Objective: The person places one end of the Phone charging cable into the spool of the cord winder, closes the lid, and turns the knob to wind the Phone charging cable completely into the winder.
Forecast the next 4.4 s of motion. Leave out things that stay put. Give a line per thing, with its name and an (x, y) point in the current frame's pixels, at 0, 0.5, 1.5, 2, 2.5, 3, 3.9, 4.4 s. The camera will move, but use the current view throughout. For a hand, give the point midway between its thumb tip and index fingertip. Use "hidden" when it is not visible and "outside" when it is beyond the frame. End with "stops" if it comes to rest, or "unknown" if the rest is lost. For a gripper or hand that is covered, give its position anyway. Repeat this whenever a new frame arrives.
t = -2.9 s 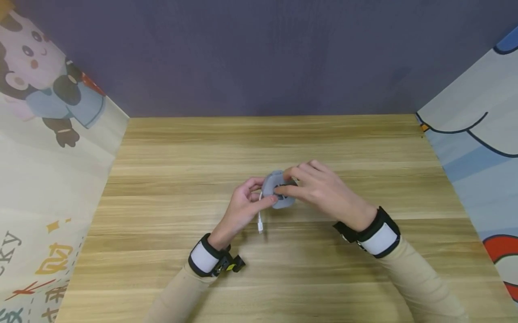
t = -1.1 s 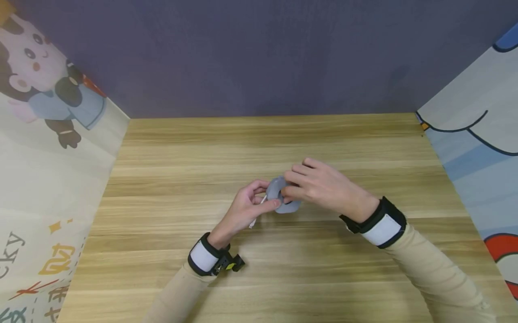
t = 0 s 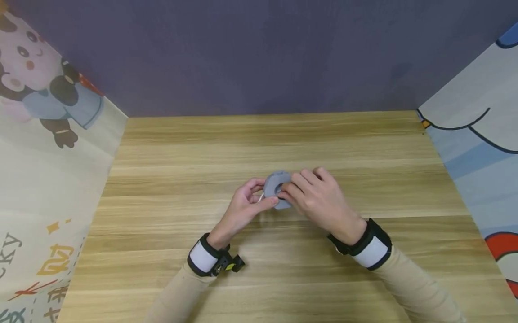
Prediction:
gray round cord winder: (279, 190) (280, 188) (278, 190) (276, 193) (278, 203) (282, 192) stops
white phone charging cable: (261, 197) (260, 198) (259, 198) (256, 198) (256, 199) (267, 178) (274, 174) (274, 175)
left hand: (276, 191) (277, 191) (275, 191) (273, 192) (275, 196) (265, 184) (271, 189) (271, 189)
right hand: (286, 191) (287, 189) (283, 193) (281, 199) (279, 204) (282, 194) stops

